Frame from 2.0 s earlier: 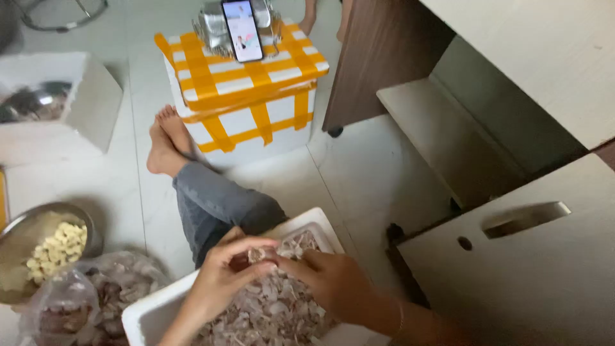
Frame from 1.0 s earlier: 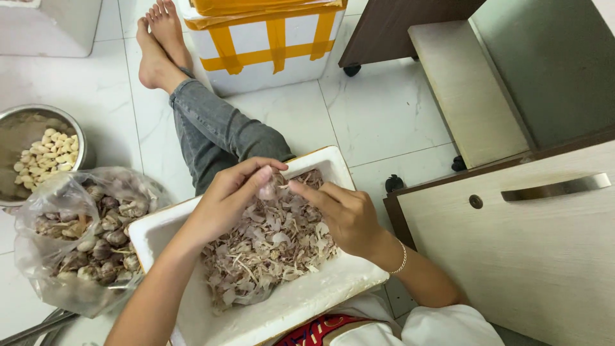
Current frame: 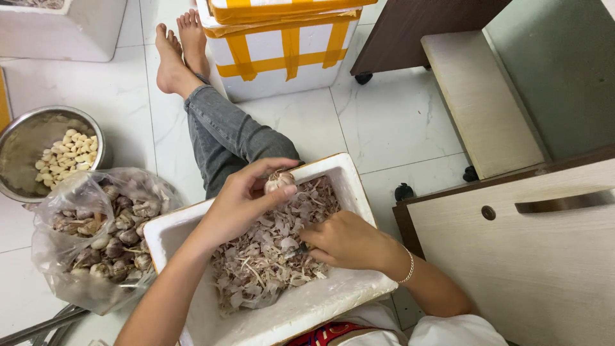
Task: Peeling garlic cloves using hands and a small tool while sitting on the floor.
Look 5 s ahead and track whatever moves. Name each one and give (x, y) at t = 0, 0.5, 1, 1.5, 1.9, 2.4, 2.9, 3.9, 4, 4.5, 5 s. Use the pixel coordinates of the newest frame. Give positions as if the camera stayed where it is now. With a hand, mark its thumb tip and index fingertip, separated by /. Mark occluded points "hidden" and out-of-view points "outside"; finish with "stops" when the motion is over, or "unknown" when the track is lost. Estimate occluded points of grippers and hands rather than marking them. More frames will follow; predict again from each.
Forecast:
garlic bulb: (279, 184) (277, 184) (279, 194) (279, 220) (283, 217) (286, 219) (284, 224) (273, 227) (276, 230) (291, 207) (281, 184)
small knife with brown handle: (304, 247) (304, 257) (307, 231) (308, 224) (308, 221) (303, 226) (305, 226) (309, 228) (310, 230) (311, 219) (312, 207)
left hand: (292, 192)/(293, 165) (278, 178)/(298, 169) (287, 200)/(299, 202) (300, 231)/(301, 225) (302, 229)/(303, 222) (298, 233)/(299, 217) (300, 232)/(297, 224) (287, 236)/(282, 233) (288, 244)/(283, 237) (305, 217)/(318, 196) (270, 169)/(297, 166)
right hand: (312, 250)/(308, 241) (309, 262)/(302, 249) (303, 240)/(305, 225) (312, 224)/(312, 215) (315, 218)/(315, 214) (312, 229)/(313, 219) (311, 229)/(312, 219) (318, 229)/(315, 217) (318, 231)/(319, 221) (319, 247)/(328, 239) (317, 216)/(304, 199)

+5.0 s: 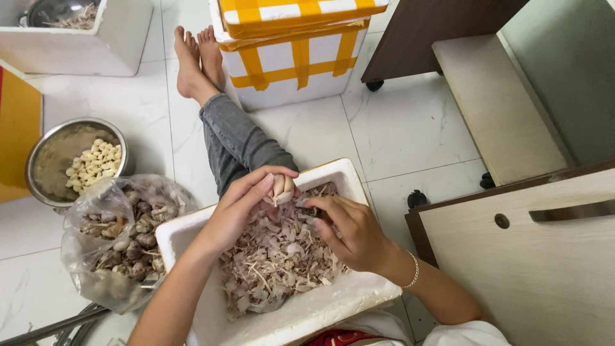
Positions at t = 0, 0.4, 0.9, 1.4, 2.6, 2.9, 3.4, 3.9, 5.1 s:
garlic bulb: (281, 189) (285, 185) (278, 203) (291, 215) (275, 206) (279, 208) (281, 212) (281, 206) (275, 196)
small knife with brown handle: (312, 211) (335, 193) (322, 208) (324, 221) hidden hidden hidden hidden (312, 235)
left hand: (270, 174)/(297, 172) (290, 202)/(286, 152) (294, 232)/(294, 184) (299, 244)/(301, 200) (299, 232)/(271, 192) (302, 232)/(277, 195) (305, 233)/(283, 198) (301, 226)/(286, 193) (281, 215)/(282, 173)
right hand: (317, 221)/(304, 204) (319, 203)/(312, 187) (313, 215)/(310, 188) (300, 229)/(298, 199) (319, 222)/(293, 204) (318, 222)/(291, 204) (317, 218)/(287, 205) (325, 210)/(302, 196) (300, 233)/(299, 223)

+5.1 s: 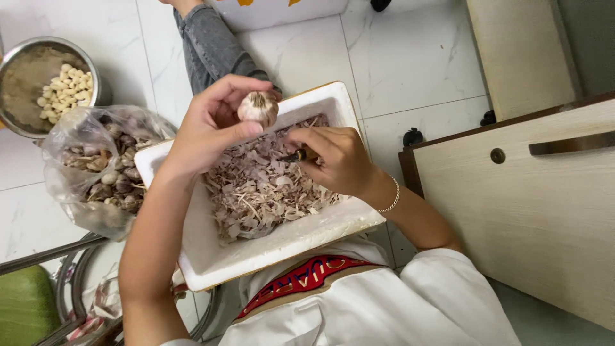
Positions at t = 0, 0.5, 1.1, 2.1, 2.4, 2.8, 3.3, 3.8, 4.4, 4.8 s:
garlic bulb: (258, 110) (272, 131) (272, 132) (260, 110) (257, 110) (258, 118) (278, 123) (267, 115) (267, 116) (261, 120)
small knife with brown handle: (300, 156) (317, 158) (315, 153) (299, 181) (286, 194) (290, 171) (311, 128) (297, 128) hidden hidden
left hand: (265, 130)/(265, 84) (288, 164)/(284, 109) (286, 158)/(284, 110) (250, 103)/(281, 85) (238, 94)/(276, 83) (252, 98)/(275, 98) (267, 113)/(290, 89) (266, 116)/(279, 96) (274, 126)/(279, 103) (277, 116)/(276, 113)
right hand: (287, 153)/(286, 142) (292, 144)/(292, 132) (296, 142)/(298, 137) (280, 174)/(278, 173) (296, 182)/(279, 186) (281, 176)/(285, 165) (291, 141)/(292, 101) (298, 138)/(290, 102) (298, 137)/(277, 119) (300, 135)/(276, 119)

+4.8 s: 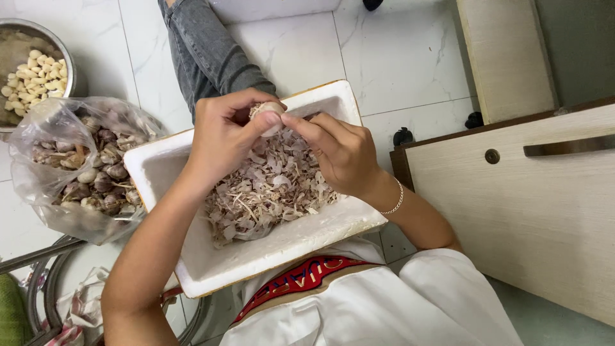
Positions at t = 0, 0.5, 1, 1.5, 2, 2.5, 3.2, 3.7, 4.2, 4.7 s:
garlic bulb: (268, 117) (264, 117) (258, 107) (262, 108) (270, 117) (272, 119) (265, 124) (265, 126) (267, 127) (269, 122)
small knife with brown handle: hidden hidden hidden (292, 171) (303, 128) (300, 128) hidden hidden hidden (314, 138)
left hand: (287, 114)/(283, 111) (271, 92)/(273, 119) (248, 78)/(279, 104) (251, 80)/(282, 91) (269, 96)/(289, 104) (284, 107)/(290, 106) (295, 147)/(281, 109) (294, 155)/(277, 115) (295, 150)/(279, 111) (282, 142)/(272, 108)
right hand: (309, 134)/(284, 117) (316, 126)/(291, 108) (301, 171)/(271, 177) (288, 175)/(286, 164) (305, 137)/(298, 124) (302, 135)/(290, 111) (298, 140)/(272, 120) (307, 140)/(282, 127) (309, 138)/(280, 125) (308, 135)/(278, 122)

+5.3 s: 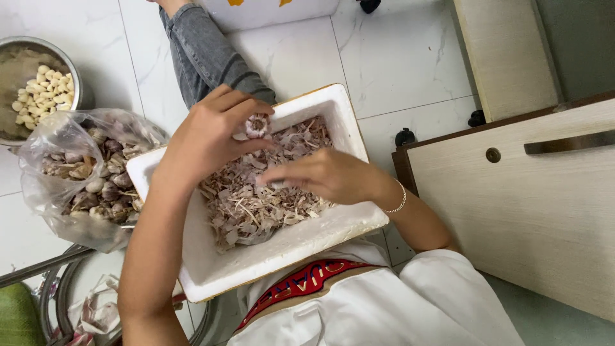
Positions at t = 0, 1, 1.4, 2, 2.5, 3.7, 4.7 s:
garlic bulb: (256, 125) (248, 136) (248, 122) (250, 117) (254, 120) (273, 123) (271, 120)
small knife with brown handle: (279, 185) (288, 170) (288, 165) (289, 158) (290, 152) (294, 133) hidden
left hand: (269, 147)/(268, 112) (278, 154)/(272, 136) (280, 134)/(273, 116) (281, 141)/(268, 115) (239, 89)/(275, 106) (277, 115)/(284, 106) (275, 121)/(276, 101)
right hand: (281, 179)/(257, 179) (281, 176)/(280, 162) (290, 159)/(265, 158) (288, 169)/(269, 169) (282, 159)/(272, 134) (302, 139)/(284, 121) (323, 131)/(308, 117)

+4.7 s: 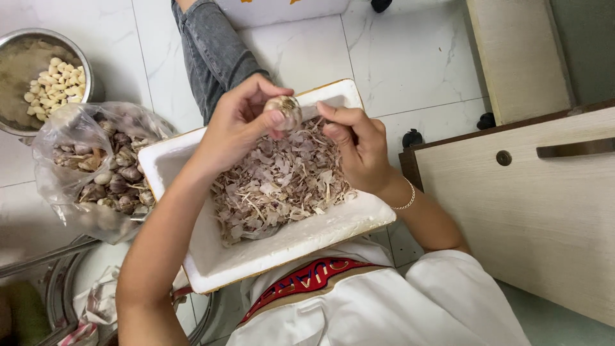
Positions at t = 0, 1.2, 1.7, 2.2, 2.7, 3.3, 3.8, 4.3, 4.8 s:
garlic bulb: (283, 112) (281, 113) (290, 119) (294, 122) (272, 112) (279, 113) (284, 112) (270, 109) (263, 120)
small knife with brown handle: hidden (308, 129) (310, 130) hidden hidden (306, 124) (301, 140) (297, 153) (294, 165)
left hand: (287, 113)/(288, 94) (278, 106)/(295, 70) (293, 112)/(313, 93) (289, 107)/(315, 96) (263, 95)/(294, 92) (272, 96)/(295, 96) (284, 103)/(300, 92) (264, 85)/(294, 90) (248, 81)/(284, 112)
right hand: (335, 124)/(320, 110) (315, 138)/(301, 114) (315, 137)/(300, 119) (329, 126)/(310, 113) (288, 171)/(274, 171) (312, 129)/(300, 111) (321, 125)/(300, 110) (319, 128)/(295, 117) (297, 167)/(294, 161)

